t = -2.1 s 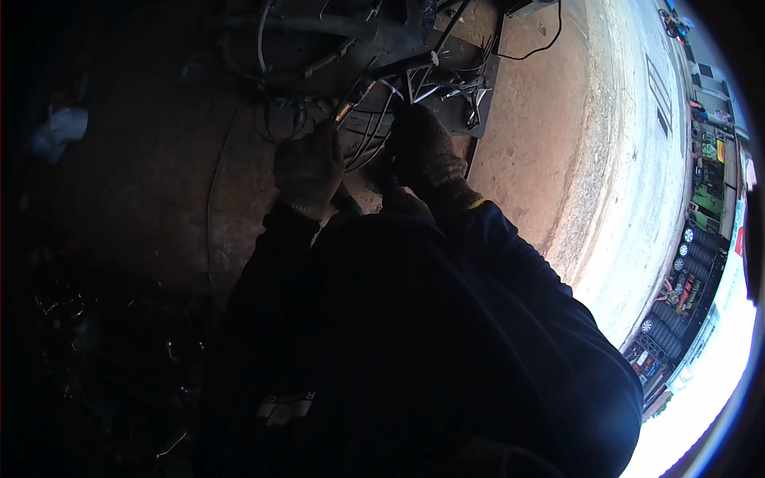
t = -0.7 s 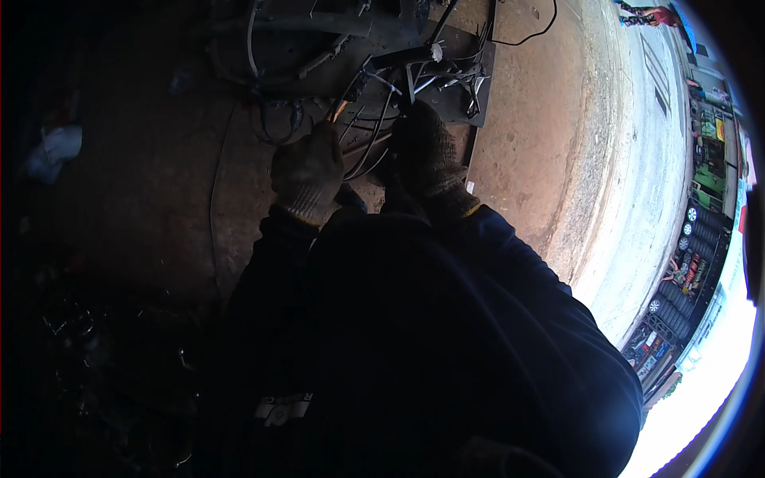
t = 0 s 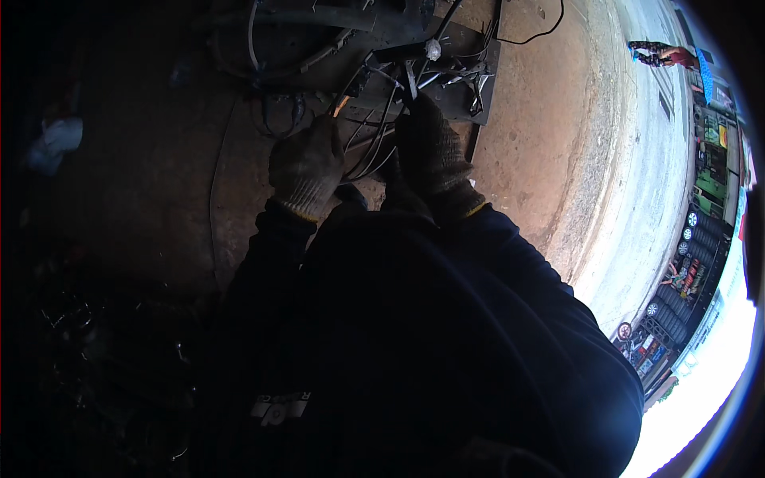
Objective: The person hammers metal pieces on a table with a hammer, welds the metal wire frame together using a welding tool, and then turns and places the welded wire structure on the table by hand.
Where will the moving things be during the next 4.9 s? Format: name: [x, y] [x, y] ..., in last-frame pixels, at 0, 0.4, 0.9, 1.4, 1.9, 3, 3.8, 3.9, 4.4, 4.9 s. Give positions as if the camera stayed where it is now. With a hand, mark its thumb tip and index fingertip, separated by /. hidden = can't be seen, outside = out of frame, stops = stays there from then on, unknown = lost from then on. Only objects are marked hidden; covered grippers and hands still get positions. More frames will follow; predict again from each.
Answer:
metal hammer: [405, 56] [399, 55] [428, 21] outside outside outside outside outside outside hidden
left hand: [336, 127]/[330, 124] [336, 130]/[330, 126] [331, 128]/[325, 125] [322, 137]/[313, 136] [326, 137]/[320, 130] [325, 141]/[318, 133] [327, 142]/[320, 138] [329, 138]/[323, 135] [330, 134]/[320, 137] [334, 128]/[324, 131]
right hand: [398, 122]/[405, 92] [396, 120]/[402, 94] [432, 36]/[436, 19] outside outside [452, 8]/[445, 12] outside outside unknown

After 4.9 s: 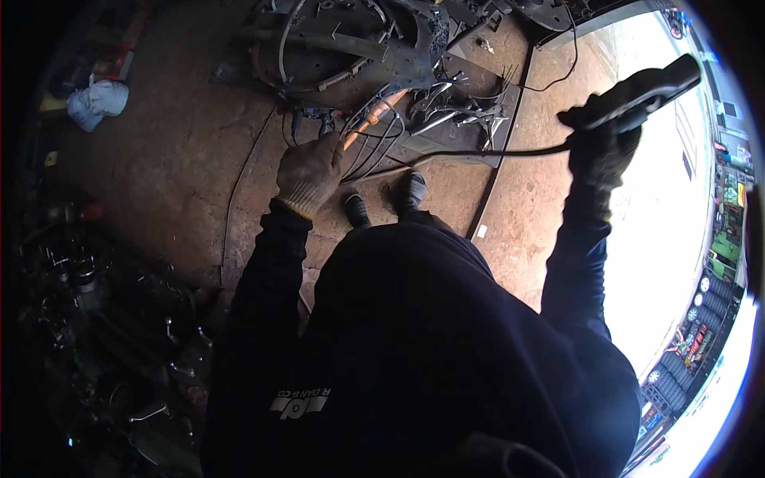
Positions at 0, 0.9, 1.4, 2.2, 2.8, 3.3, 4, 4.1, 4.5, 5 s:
welding electrode holder: [633, 98] [486, 248] [483, 250] [481, 250] [480, 251] [479, 247] [493, 247] [490, 248] [486, 247] [484, 248]
left hand: [343, 144]/[334, 145] [332, 142]/[328, 127] [331, 141]/[328, 120] [329, 143]/[327, 127] [334, 140]/[329, 132] [334, 139]/[329, 138] [333, 144]/[327, 136] [332, 145]/[326, 136] [329, 144]/[326, 136] [326, 147]/[321, 146]
right hand: [596, 107]/[608, 86] [493, 243]/[475, 230] [470, 246]/[470, 233] [463, 249]/[472, 237] [467, 249]/[473, 237] [458, 248]/[469, 231] [486, 245]/[487, 233] [483, 246]/[484, 234] [476, 247]/[479, 236] [471, 253]/[479, 235]

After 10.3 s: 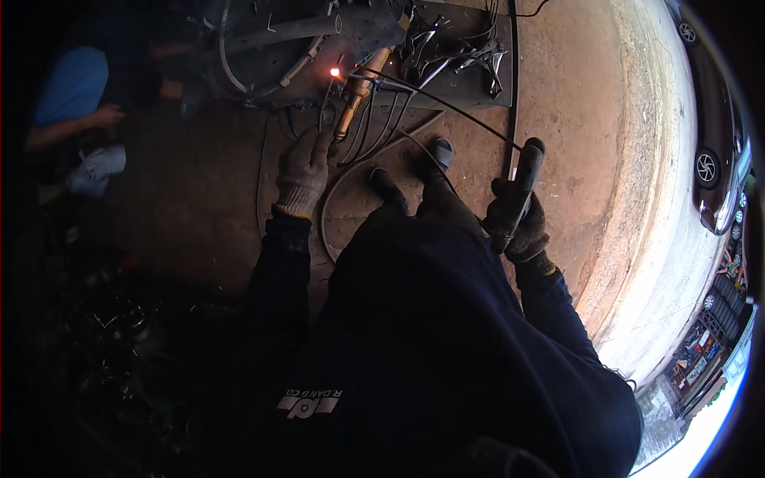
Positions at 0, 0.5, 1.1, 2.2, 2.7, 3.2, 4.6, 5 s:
welding electrode holder: [518, 191] [510, 186] [506, 181] [507, 191] [492, 194] [489, 189] [555, 151] [676, 39]
left hand: [331, 133]/[330, 134] [327, 133]/[328, 134] [325, 137]/[325, 134] [325, 135]/[323, 136] [326, 128]/[322, 146] [326, 127]/[323, 145] [322, 132]/[319, 146] [321, 126]/[320, 136]
right hand: [522, 190]/[497, 181] [491, 201]/[490, 180] [485, 199]/[487, 178] [503, 191]/[495, 183] [472, 211]/[482, 181] [470, 209]/[485, 176] [535, 168]/[538, 145] [672, 50]/[655, 32]

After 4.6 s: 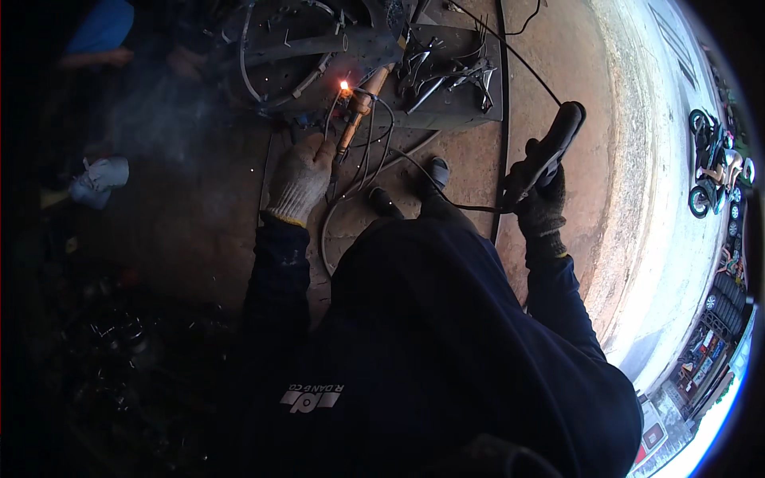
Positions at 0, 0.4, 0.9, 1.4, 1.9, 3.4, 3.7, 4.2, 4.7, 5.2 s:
curved metal wire frame: [361, 137] [361, 138] [353, 140] [353, 134] [367, 129] [488, 143] [486, 136] [496, 82] [497, 77] [505, 88]
welding electrode holder: [545, 153] [639, 29] hidden hidden hidden hidden hidden hidden hidden hidden
left hand: [329, 141]/[326, 155] [328, 136]/[326, 147] [324, 147]/[322, 158] [327, 148]/[324, 152] [347, 141]/[340, 150] [414, 141]/[415, 130] [406, 134]/[412, 116] [426, 107]/[434, 84] [496, 32]/[494, 41] [500, 27]/[512, 42]
right hand: [527, 169]/[529, 149] [636, 39]/[622, 28] unknown

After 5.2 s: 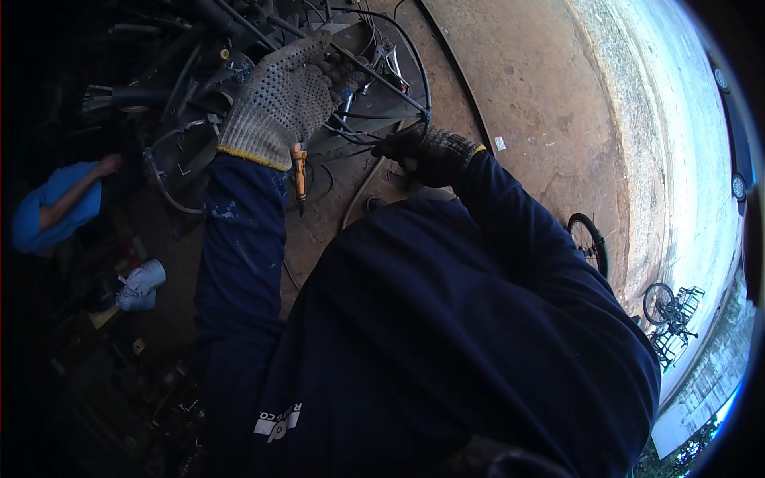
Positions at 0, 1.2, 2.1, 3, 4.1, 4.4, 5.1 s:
curved metal wire frame: [371, 84] [332, 88] [308, 75] [165, 75] [189, 83] [188, 92] [238, 124]
left hand: [305, 46]/[333, 44] [250, 81]/[288, 78] [298, 137]/[266, 93] [202, 148]/[158, 90] [230, 139]/[209, 92] [226, 146]/[209, 96] [238, 171]/[249, 156]
right hand: [400, 160]/[380, 153] [399, 100]/[396, 103] [397, 51]/[385, 42] [402, 148]/[406, 152] [430, 194]/[432, 199] stops

